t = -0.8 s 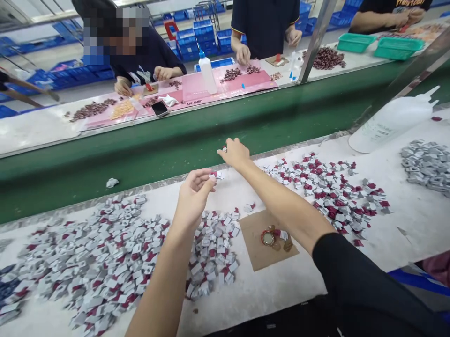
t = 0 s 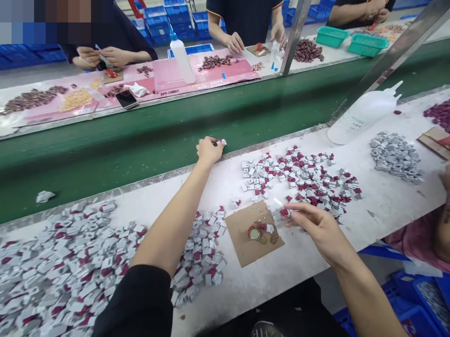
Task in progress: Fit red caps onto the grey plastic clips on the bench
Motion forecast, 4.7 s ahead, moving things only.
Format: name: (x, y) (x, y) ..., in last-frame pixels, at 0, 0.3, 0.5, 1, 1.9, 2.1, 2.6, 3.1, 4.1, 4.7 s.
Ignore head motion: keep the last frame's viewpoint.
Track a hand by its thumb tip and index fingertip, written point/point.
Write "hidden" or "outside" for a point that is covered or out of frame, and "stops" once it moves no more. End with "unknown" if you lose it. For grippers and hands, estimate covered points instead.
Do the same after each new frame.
grey clip with red cap: (285, 213) (287, 228) (284, 236) (268, 240) (262, 242) (263, 242) (276, 224) (271, 228) (227, 139) hidden
small grey plastic clip: hidden hidden hidden (242, 215) (240, 229) (241, 225) (264, 217) (265, 220) hidden hidden
left hand: (227, 146)/(218, 138) (242, 170)/(246, 166) (240, 170)/(244, 167) (253, 222)/(250, 213) (244, 234)/(241, 227) (246, 229)/(242, 222) (272, 223)/(268, 214) (273, 226)/(272, 218) (226, 142)/(224, 140) (225, 148)/(218, 133)
right hand: (289, 209)/(283, 208) (283, 232)/(282, 223) (283, 235)/(278, 230) (271, 237)/(267, 240) (266, 239)/(263, 240) (268, 238)/(268, 238) (282, 221)/(283, 214) (275, 223)/(275, 218) (257, 199)/(250, 196) (253, 194)/(248, 193)

